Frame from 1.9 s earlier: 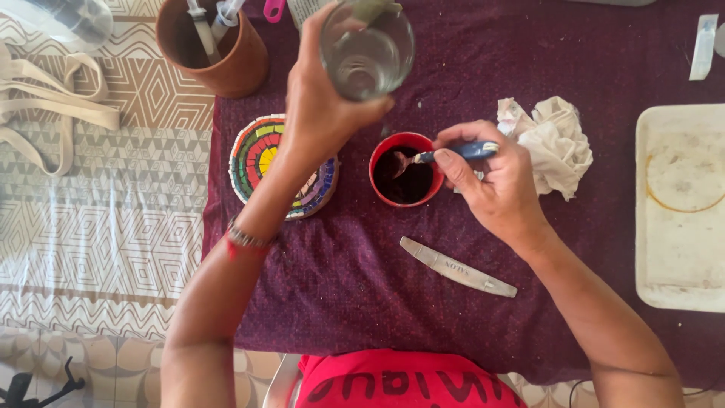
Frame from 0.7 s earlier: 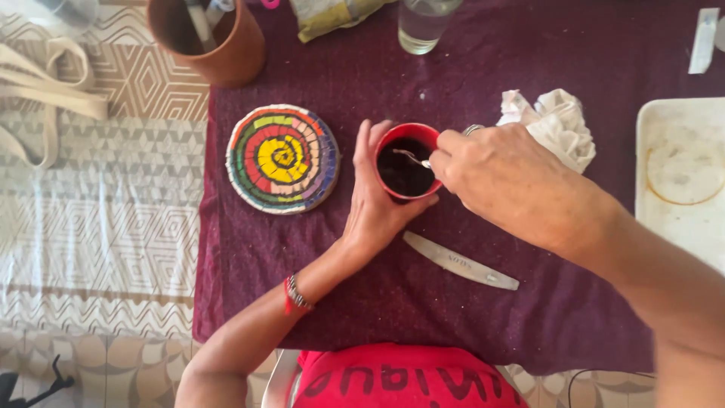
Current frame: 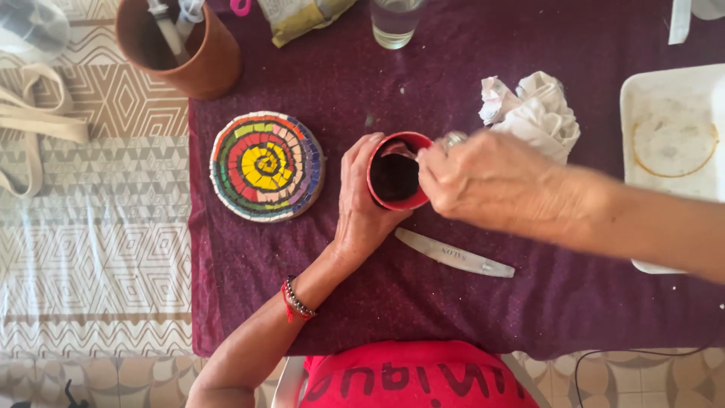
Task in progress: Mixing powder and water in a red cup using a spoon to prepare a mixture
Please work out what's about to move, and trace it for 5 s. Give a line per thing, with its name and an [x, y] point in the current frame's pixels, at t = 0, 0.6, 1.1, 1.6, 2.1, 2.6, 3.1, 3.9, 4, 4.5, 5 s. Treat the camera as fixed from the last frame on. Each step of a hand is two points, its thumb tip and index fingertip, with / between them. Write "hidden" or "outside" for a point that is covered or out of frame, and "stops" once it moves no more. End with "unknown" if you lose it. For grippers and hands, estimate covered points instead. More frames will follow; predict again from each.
red cup: [401, 171] [404, 181] [400, 179] [406, 187] [396, 177] [395, 169] [398, 174] [392, 177] [394, 176] [399, 169] [399, 177]
blue-handled spoon: [417, 156] [423, 158] [413, 161] [414, 184] [408, 177] [421, 198] [415, 212] [398, 226] [412, 212] stops
left hand: [421, 195]/[376, 139] [416, 187]/[386, 148] [419, 190]/[385, 145] [415, 190]/[396, 152] [411, 191]/[376, 142] [398, 189]/[361, 132] [392, 181]/[367, 137] [393, 179]/[368, 140] [393, 176]/[368, 139] [399, 184]/[367, 141] [393, 186]/[365, 140]
right hand: [445, 162]/[463, 174] [453, 161]/[438, 154] [440, 161]/[457, 189] [451, 171]/[439, 183] [435, 182]/[419, 175] [407, 207]/[401, 201] [411, 215]/[400, 197] [399, 238]/[384, 222] [405, 220]/[390, 203] [406, 221]/[392, 205] [410, 221]/[394, 208]

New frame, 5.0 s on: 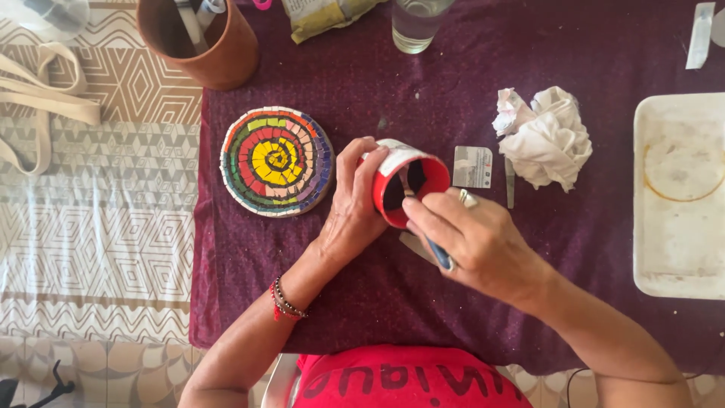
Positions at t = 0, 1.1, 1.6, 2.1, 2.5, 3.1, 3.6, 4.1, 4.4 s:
red cup: [409, 185] [414, 181] [407, 186] [405, 182] [411, 186] [400, 173] [410, 152] stops
blue-handled spoon: [419, 219] [449, 203] [442, 217] [442, 224] [438, 225] [463, 179] [482, 169] [500, 179] [493, 166]
left hand: [402, 193]/[379, 146] [414, 204]/[393, 148] [405, 195]/[394, 157] [405, 191]/[388, 150] [401, 194]/[395, 157] [393, 185]/[393, 169] [423, 189]/[355, 129] [370, 149]/[338, 54] [461, 32]/outside
right hand: [419, 230]/[403, 216] [438, 207]/[426, 190] [436, 225]/[420, 204] [440, 231]/[425, 212] [435, 231]/[421, 213] [469, 171]/[452, 170] [503, 165]/[487, 156] [515, 173]/[494, 171] [505, 160]/[485, 158]

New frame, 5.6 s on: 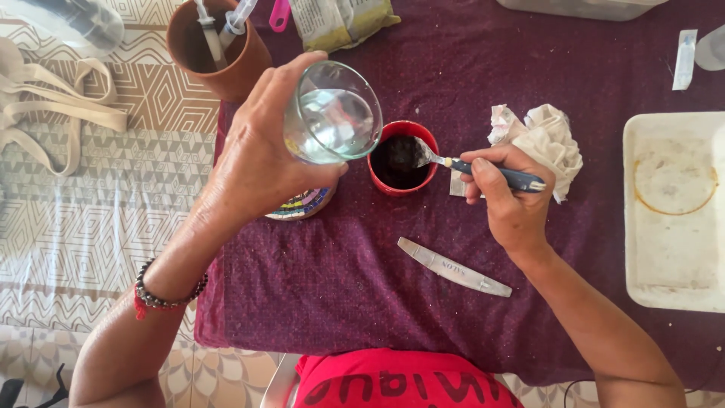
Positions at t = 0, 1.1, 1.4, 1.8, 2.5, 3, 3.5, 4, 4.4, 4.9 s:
clear drinking glass: [331, 116] [370, 128] [373, 123] [378, 46] [400, 23] stops
red cup: [402, 158] [402, 158] [402, 158] [402, 158] [402, 158] [402, 158] [407, 172] [407, 174] [413, 173] [413, 168]
blue-handled spoon: [470, 168] [464, 173] [463, 169] [455, 172] [452, 171] [424, 163] [437, 161] [428, 159] [419, 181] [423, 181]
left hand: [334, 169]/[323, 56] [362, 178]/[368, 70] [365, 173]/[369, 67] [399, 101]/[358, 8] [441, 34]/outside [414, 225]/[336, 132] [422, 197]/[372, 137] [417, 208]/[388, 147] [415, 209]/[390, 143] [409, 207]/[385, 141]
right hand: [478, 160]/[464, 160] [462, 164]/[452, 164] [462, 160]/[452, 162] [459, 169]/[447, 161] [448, 176]/[446, 164] [421, 166]/[431, 147] [436, 164]/[444, 151] [427, 167]/[439, 149] [416, 189]/[423, 171] [420, 187]/[425, 169]

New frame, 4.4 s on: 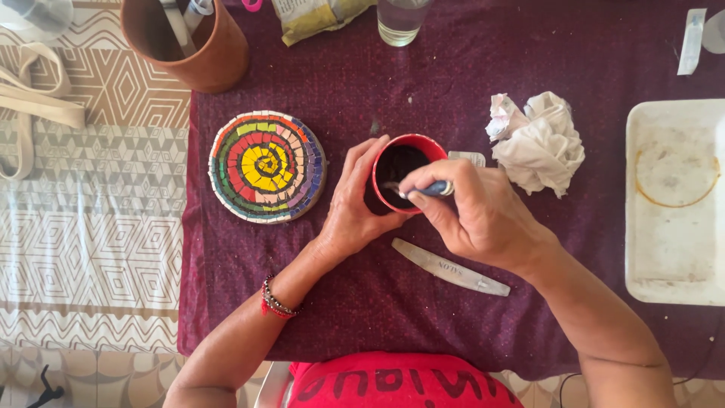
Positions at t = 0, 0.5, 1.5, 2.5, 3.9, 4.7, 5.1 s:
blue-handled spoon: [419, 188] [424, 188] [426, 182] [423, 175] [433, 162] [428, 173] [433, 175]
left hand: [412, 211]/[384, 141] [405, 210]/[379, 139] [412, 209]/[365, 132] [412, 209]/[364, 133] [414, 210]/[370, 134] [416, 211]/[373, 138] [410, 202]/[374, 145]
right hand: [416, 197]/[423, 177] [420, 193]/[425, 174] [420, 180]/[428, 166] [419, 175]/[429, 160] [420, 164]/[435, 150] [420, 166]/[434, 156] [421, 168]/[436, 159]

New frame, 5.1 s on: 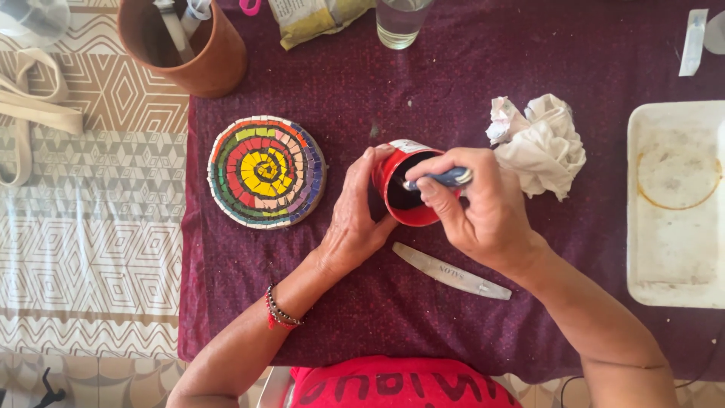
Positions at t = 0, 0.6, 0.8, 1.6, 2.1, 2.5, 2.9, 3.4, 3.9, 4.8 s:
red cup: [415, 184] [413, 180] [413, 182] [412, 180] [412, 178] [402, 173] [408, 176] [403, 186] [408, 196] [413, 198]
blue-handled spoon: [434, 180] [461, 160] [435, 175] [448, 175] [444, 172] [433, 184] [424, 186] [425, 194] [440, 188] [433, 195]
left hand: [410, 205]/[375, 148] [407, 202]/[366, 146] [408, 202]/[370, 147] [406, 202]/[365, 143] [406, 201]/[361, 142] [417, 209]/[363, 141] [402, 214]/[367, 141] [425, 217]/[379, 157] [417, 213]/[370, 146] [418, 214]/[390, 162]
right hand: [422, 173]/[437, 163] [447, 154]/[461, 148] [430, 168]/[444, 159] [435, 176]/[443, 165] [434, 180]/[442, 168] [432, 189]/[434, 173] [426, 191]/[428, 176] [427, 197]/[428, 179] [441, 187]/[445, 173] [431, 194]/[438, 176]

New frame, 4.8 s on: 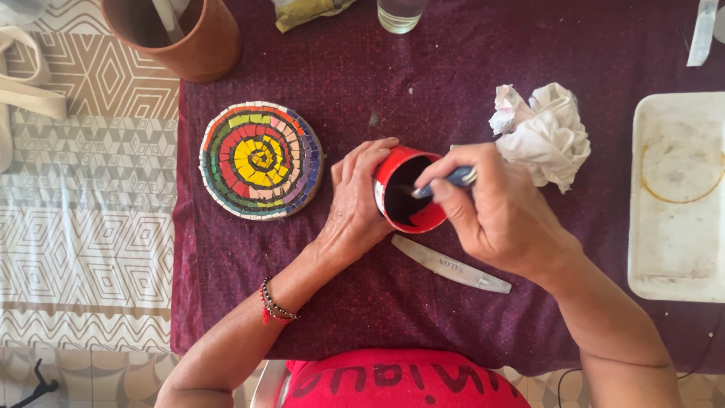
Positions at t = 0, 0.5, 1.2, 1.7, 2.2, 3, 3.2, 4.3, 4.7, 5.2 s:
red cup: [413, 189] [417, 182] [406, 181] [401, 180] [410, 183] [412, 187] stops
blue-handled spoon: [436, 186] [452, 172] [412, 181] [461, 169] [421, 212] [434, 186] [435, 204] [434, 185] [446, 172] [433, 203]
left hand: [419, 206]/[390, 152] [418, 204]/[389, 141] [406, 191]/[381, 146] [400, 185]/[367, 150] [409, 195]/[379, 151] [419, 205]/[389, 149] [418, 205]/[391, 150] stops
right hand: [435, 185]/[442, 167] [446, 176]/[454, 163] [440, 198]/[428, 208] [479, 163]/[483, 160] [426, 225]/[434, 211] [431, 196]/[435, 176] [436, 202]/[435, 192] [433, 191]/[434, 170] [441, 183]/[438, 167] [430, 203]/[427, 192]

